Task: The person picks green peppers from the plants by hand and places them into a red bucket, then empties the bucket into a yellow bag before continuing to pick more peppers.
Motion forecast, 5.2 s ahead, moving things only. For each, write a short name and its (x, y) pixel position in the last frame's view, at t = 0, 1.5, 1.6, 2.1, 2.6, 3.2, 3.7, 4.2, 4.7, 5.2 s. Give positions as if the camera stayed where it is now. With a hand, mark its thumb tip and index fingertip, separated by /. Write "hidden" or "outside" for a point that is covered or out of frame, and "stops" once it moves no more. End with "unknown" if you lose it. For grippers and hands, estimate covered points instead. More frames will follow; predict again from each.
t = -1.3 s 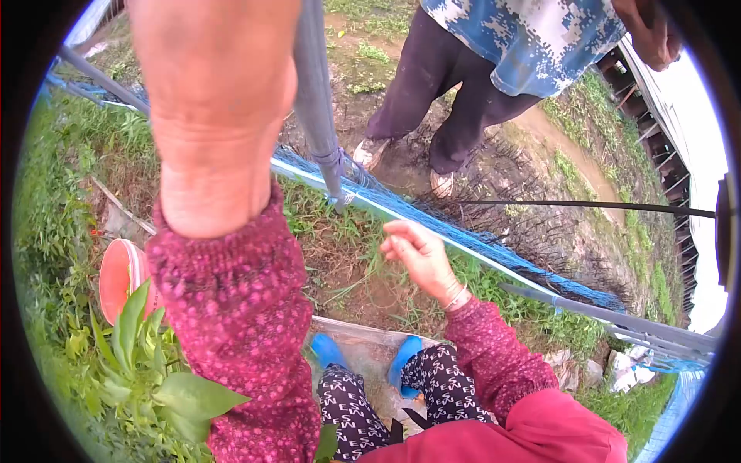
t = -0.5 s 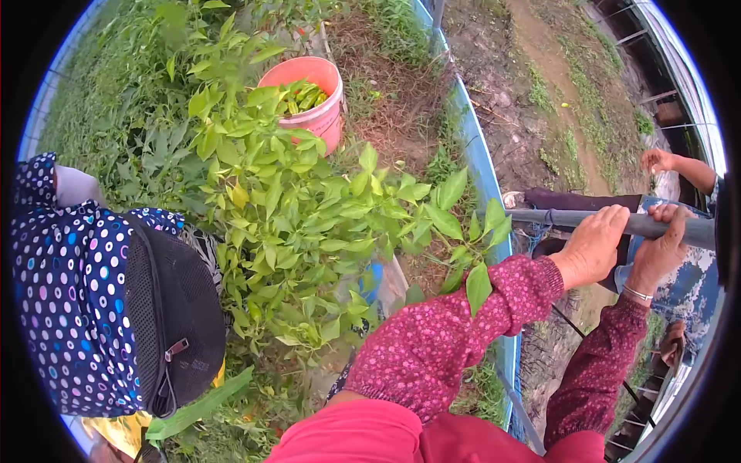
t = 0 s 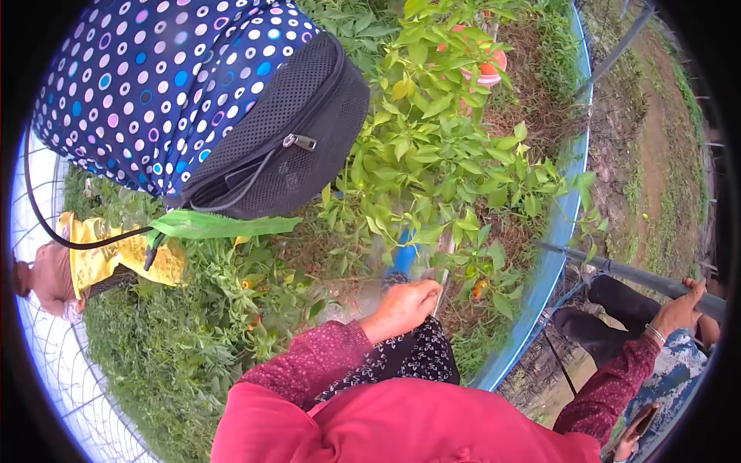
left hand: (434, 298)/(438, 288) (310, 351)/(307, 347) (313, 352)/(310, 348) (316, 347)/(307, 345) (313, 344)/(305, 344) (311, 346)/(300, 341) (318, 346)/(314, 333) (287, 350)/(291, 345) (293, 348)/(296, 339) (246, 353)/(239, 348)
right hand: (701, 282)/(696, 282) (699, 272)/(694, 273) (698, 274)/(694, 275) (704, 261)/(702, 265) (702, 260)/(700, 264) (701, 259)/(700, 263) (700, 263)/(700, 267) (680, 282)/(694, 286) (349, 360)/(345, 345) (309, 363)/(309, 349)

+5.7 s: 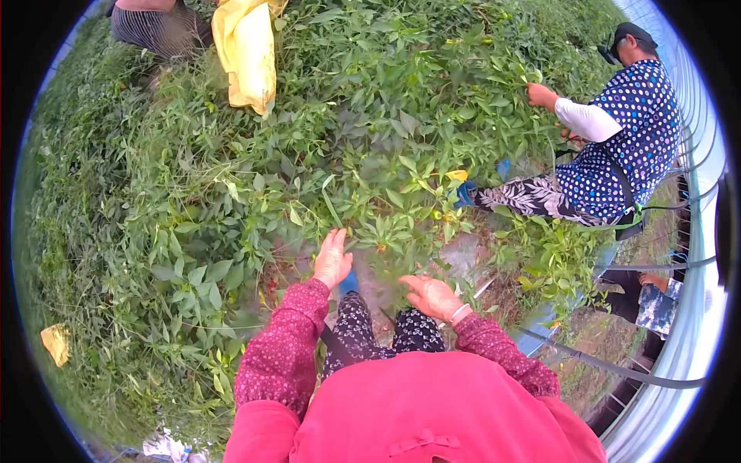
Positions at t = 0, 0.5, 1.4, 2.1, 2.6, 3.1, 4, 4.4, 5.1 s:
left hand: (347, 255)/(341, 230) (274, 239)/(256, 204) (312, 229)/(311, 222) (256, 149)/(253, 156) unknown
right hand: (413, 298)/(405, 280) (417, 268)/(399, 245) (380, 232)/(382, 226) (463, 189)/(466, 198) unknown

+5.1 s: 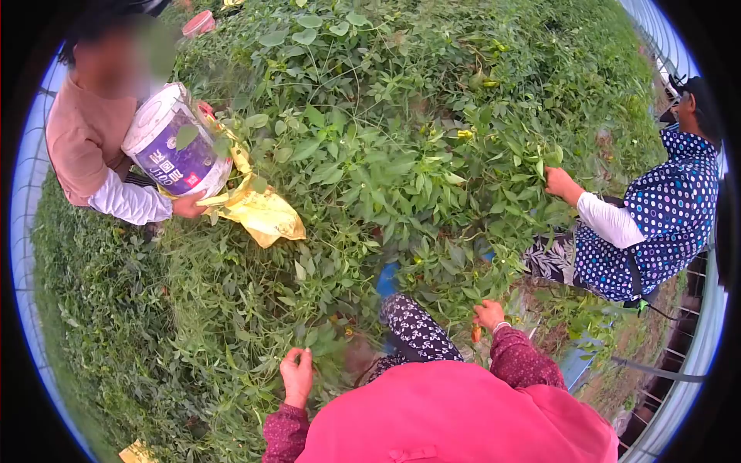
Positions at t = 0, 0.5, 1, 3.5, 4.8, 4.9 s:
left hand: (308, 350)/(309, 357) (309, 336)/(308, 341) (300, 317)/(296, 322) unknown

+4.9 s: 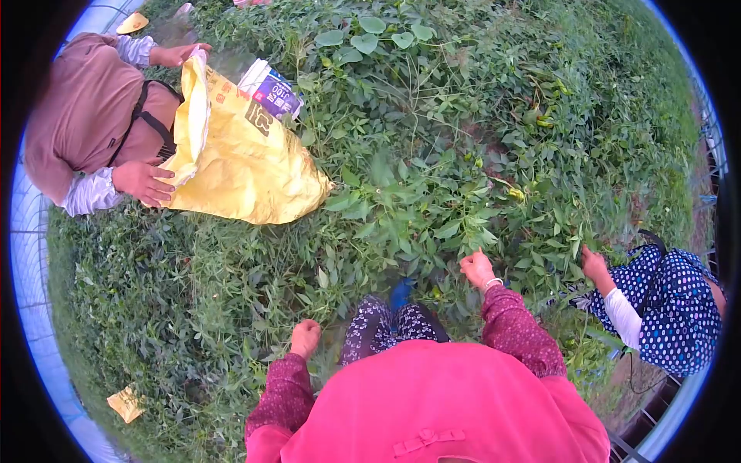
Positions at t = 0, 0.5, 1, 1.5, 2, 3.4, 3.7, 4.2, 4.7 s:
white bucket with purple label: (271, 91) (271, 91) (271, 91) (271, 91) (271, 91) (271, 91) (271, 91) (271, 91) (256, 85)
left hand: (318, 328)/(319, 328) (318, 324)/(320, 323) (304, 313)/(306, 312) (309, 256)/(310, 257) (254, 194)/(255, 192) (275, 109)/(272, 105) (264, 120)/(259, 116) (261, 107)/(258, 113) (245, 78)/(241, 76)
right hand: (464, 262)/(466, 256) (474, 265)/(483, 245) (473, 271)/(480, 252) (447, 252)/(456, 240) (438, 214)/(432, 216) (391, 94)/(392, 98) (389, 63)/(390, 68) (375, 50)/(377, 55) (348, 67)/(350, 72)

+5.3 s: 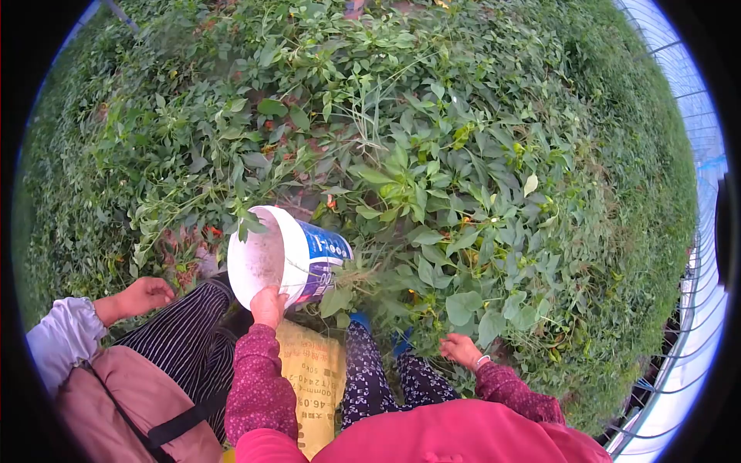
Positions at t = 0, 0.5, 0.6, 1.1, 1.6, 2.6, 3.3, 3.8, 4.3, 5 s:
white bucket with purple label: (285, 258) (280, 275) (280, 272) (269, 276) (269, 276) hidden hidden hidden hidden hidden
left hand: (286, 297)/(279, 294) (289, 316)/(286, 316) (289, 323)/(286, 322) (277, 341)/(277, 338) (264, 335)/(267, 334) (283, 69)/(282, 74) (283, 70)/(284, 75) unknown
right hand: (444, 344)/(441, 342) (442, 339)/(439, 336) (445, 336)/(442, 333) (455, 309)/(451, 306) (427, 232)/(423, 231) (442, 76)/(439, 82) (428, 66)/(424, 71) unknown

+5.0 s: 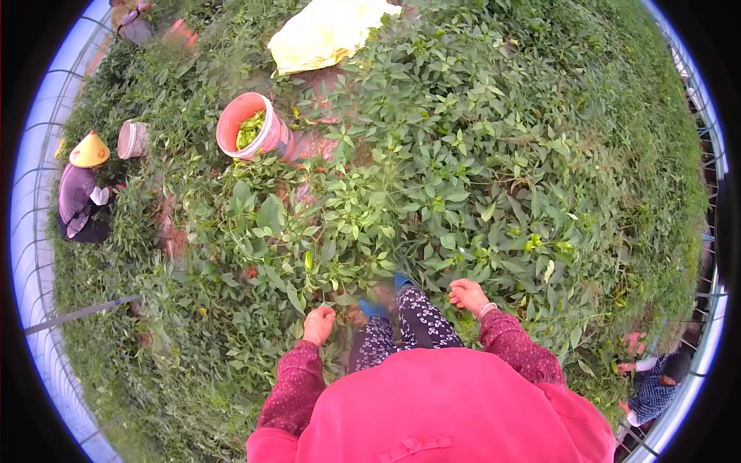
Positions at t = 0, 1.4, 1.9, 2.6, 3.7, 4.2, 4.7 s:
left hand: (331, 316)/(331, 314) (249, 225)/(251, 228) (221, 168)/(225, 172) (251, 86)/(255, 90) (256, 82)/(258, 86) (261, 94)/(262, 103) outside
right hand: (454, 289)/(451, 287) (340, 115)/(341, 118) (312, 64)/(313, 66) (342, 21)/(341, 25) (359, 9)/(364, 10) outside outside/(304, 2)

